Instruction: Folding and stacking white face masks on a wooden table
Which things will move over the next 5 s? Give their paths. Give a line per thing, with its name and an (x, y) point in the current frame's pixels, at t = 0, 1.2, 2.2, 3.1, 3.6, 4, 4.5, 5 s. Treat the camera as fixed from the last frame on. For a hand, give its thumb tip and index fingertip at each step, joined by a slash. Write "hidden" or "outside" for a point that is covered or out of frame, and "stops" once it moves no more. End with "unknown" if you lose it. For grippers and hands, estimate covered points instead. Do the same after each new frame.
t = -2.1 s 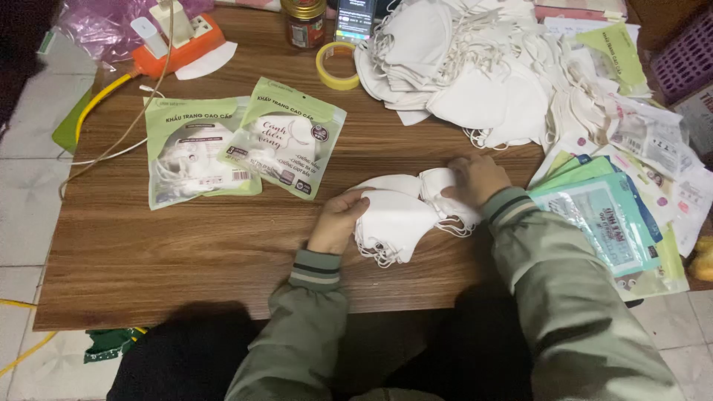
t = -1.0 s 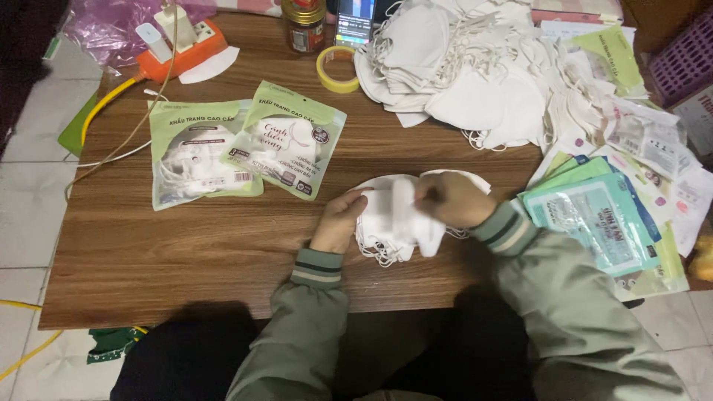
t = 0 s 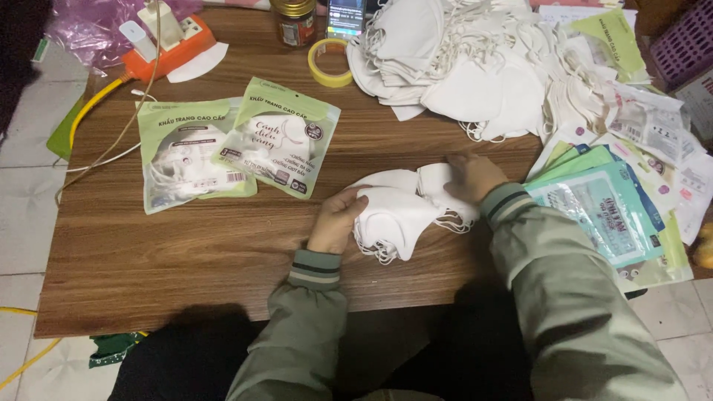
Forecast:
white face mask: (443, 189) (401, 219) (396, 211) hidden hidden hidden hidden hidden
white face mask: hidden (461, 178) (445, 191) (399, 220) (395, 215) (396, 213) hidden hidden
white face mask: hidden hidden hidden hidden (444, 190) (446, 193) (440, 155) (395, 210)
right hand: (443, 183)/(446, 161) (392, 204)/(394, 199) (443, 180)/(451, 161) (391, 199)/(393, 192) (438, 186)/(446, 159) (449, 180)/(454, 170) (464, 129)/(467, 123) (396, 187)/(398, 182)

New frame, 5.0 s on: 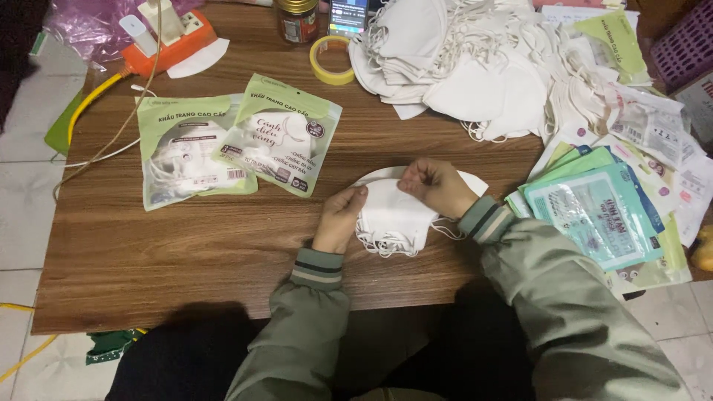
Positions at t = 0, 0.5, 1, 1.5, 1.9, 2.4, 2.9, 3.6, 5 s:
stack of white face masks: (393, 216) (394, 217) (396, 206) (392, 201) (391, 202) (397, 209) (398, 205) (393, 202) (359, 181)
white face mask: hidden hidden (451, 196) (450, 190) (460, 136) (405, 207) (400, 201) hidden hidden
white face mask: hidden hidden hidden hidden (457, 190) hidden hidden (451, 187) (362, 179)
left hand: (367, 188)/(375, 192) (375, 194)/(376, 191) (372, 189)/(374, 181) (356, 182)/(361, 176) (356, 181)/(364, 175) (364, 184)/(376, 174) (366, 185)/(374, 174) (361, 184)/(367, 177) (319, 175)/(327, 161)
right hand: (399, 186)/(401, 181) (402, 183)/(402, 184) (445, 187)/(452, 168) (463, 172)/(463, 167) (500, 124)/(502, 120) (417, 178)/(418, 174) (425, 167)/(422, 169) (463, 171)/(468, 165) (422, 157)/(420, 159)

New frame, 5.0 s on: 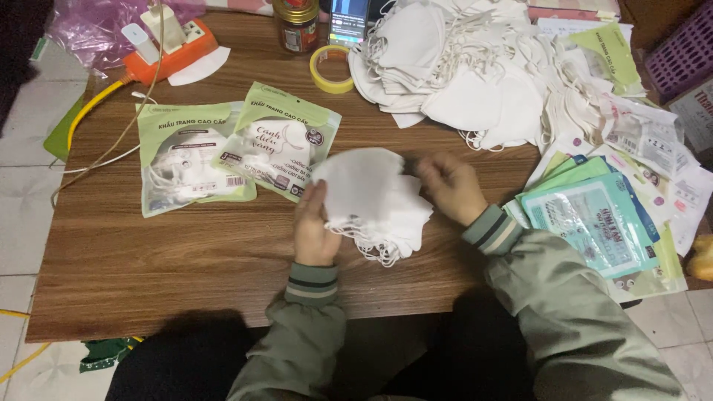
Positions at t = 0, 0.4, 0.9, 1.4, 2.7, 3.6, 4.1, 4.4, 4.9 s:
stack of white face masks: (360, 187) (347, 185) (374, 206) (378, 207) (384, 220) (389, 212) (383, 209) (381, 216) (378, 220)
stack of white face masks: (401, 226) (408, 206) (448, 185) (441, 189) stops
white face mask: hidden hidden hidden (452, 184) (392, 216) (390, 210) hidden hidden hidden
white face mask: hidden hidden hidden hidden (461, 178) (449, 185) (447, 189) (398, 216) (384, 218)
left hand: (320, 181)/(328, 167) (316, 181)/(320, 172) (346, 187)/(348, 183) (351, 190)/(352, 185) (363, 194)/(370, 187) (361, 192)/(364, 184) (358, 189)/(362, 182) (359, 190)/(363, 184) (364, 188)/(370, 181)
right hand: (422, 164)/(419, 166) (386, 234)/(382, 211) (447, 172)/(449, 163) (448, 181)/(454, 167) (391, 196)/(389, 191) (449, 182)/(453, 168) (455, 173)/(448, 161) (403, 195)/(397, 188) (386, 200)/(382, 191)

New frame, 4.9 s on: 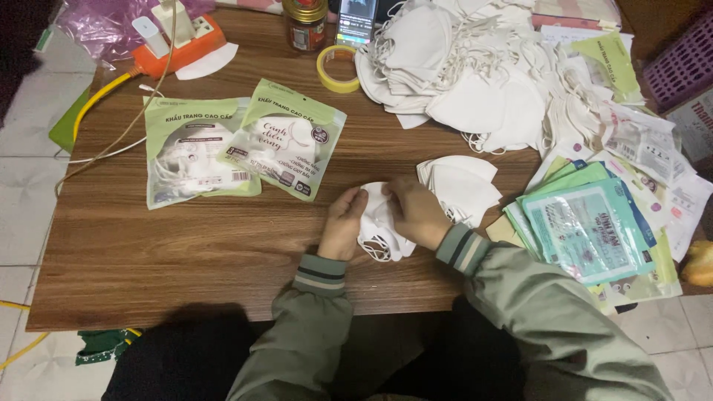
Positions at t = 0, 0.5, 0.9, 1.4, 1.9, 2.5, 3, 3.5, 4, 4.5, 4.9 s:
white face mask: (463, 187) (456, 188) (452, 189) (450, 194) (400, 229) (390, 218) hidden hidden hidden hidden hidden
white face mask: hidden hidden hidden hidden (463, 181) (445, 198) (450, 175) (401, 222) (398, 215) hidden hidden
white face mask: hidden hidden hidden hidden hidden hidden hidden (467, 180) (467, 180) (452, 190) (451, 179)
left hand: (367, 190)/(373, 183) (365, 200)/(356, 171) (374, 205)/(375, 191) (371, 201)/(373, 191) (365, 184)/(384, 192) (370, 195)/(371, 196) (368, 194)/(371, 195) (372, 191)/(376, 192) (371, 195)/(372, 194) (373, 200)/(366, 179) (373, 203)/(378, 193)
right hand: (389, 202)/(385, 193) (432, 182)/(431, 164) (445, 195)/(455, 175) (437, 188)/(443, 184) (384, 223)/(387, 201) (436, 182)/(443, 163) (465, 155)/(470, 146) (397, 204)/(400, 199) (408, 187)/(406, 179) (450, 186)/(458, 164) (469, 155)/(473, 152)

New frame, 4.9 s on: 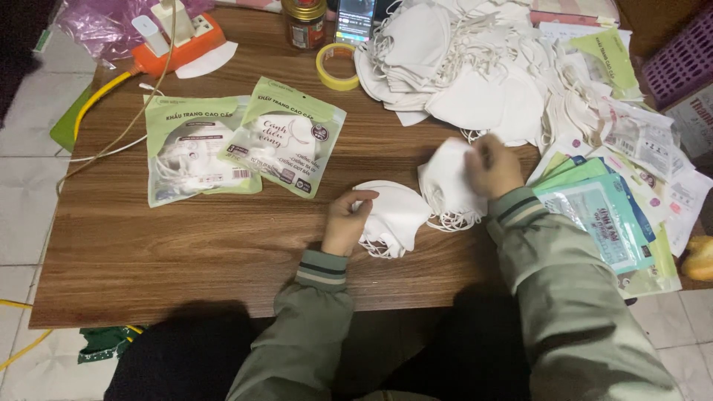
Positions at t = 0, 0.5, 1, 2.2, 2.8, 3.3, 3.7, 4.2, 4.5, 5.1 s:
white face mask: (450, 178) (402, 225) (397, 220) hidden hidden hidden hidden hidden hidden hidden
white face mask: hidden (460, 184) (460, 184) (454, 192) (455, 191) (424, 205) (401, 220) (400, 215) hidden hidden
right hand: (468, 154)/(472, 150) (396, 205)/(397, 195) (436, 192)/(456, 150) (456, 182)/(463, 164) (454, 182)/(462, 169) (421, 184)/(424, 177) (391, 205)/(397, 198) (447, 191)/(460, 165) (454, 193)/(465, 172) (470, 165)/(472, 156)

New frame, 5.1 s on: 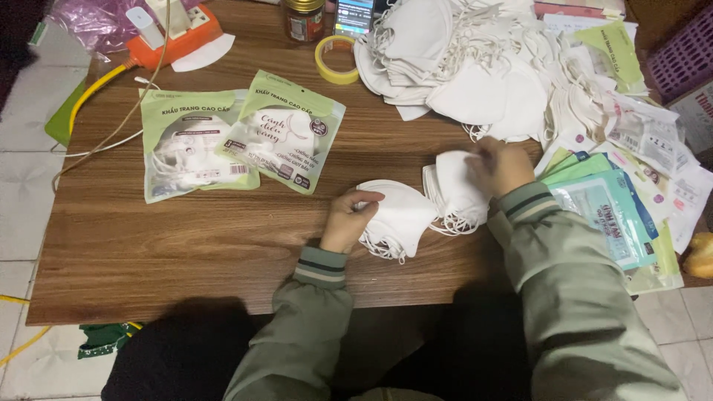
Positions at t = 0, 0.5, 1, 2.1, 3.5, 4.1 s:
white face mask: (460, 186) (414, 207) (398, 213) hidden hidden hidden
white face mask: hidden hidden (449, 193) (412, 211) (399, 214) hidden
white face mask: hidden hidden hidden hidden (456, 168) (406, 216)
left hand: (378, 207)/(383, 196) (378, 192)/(384, 195) (377, 196)/(376, 197) (378, 190)/(384, 195) (381, 197)/(381, 197) (384, 189)/(387, 195)
right hand: (472, 162)/(474, 153) (415, 183)/(416, 176) (431, 181)/(438, 163) (410, 186)/(414, 182) (472, 143)/(480, 137) (404, 194)/(408, 188)

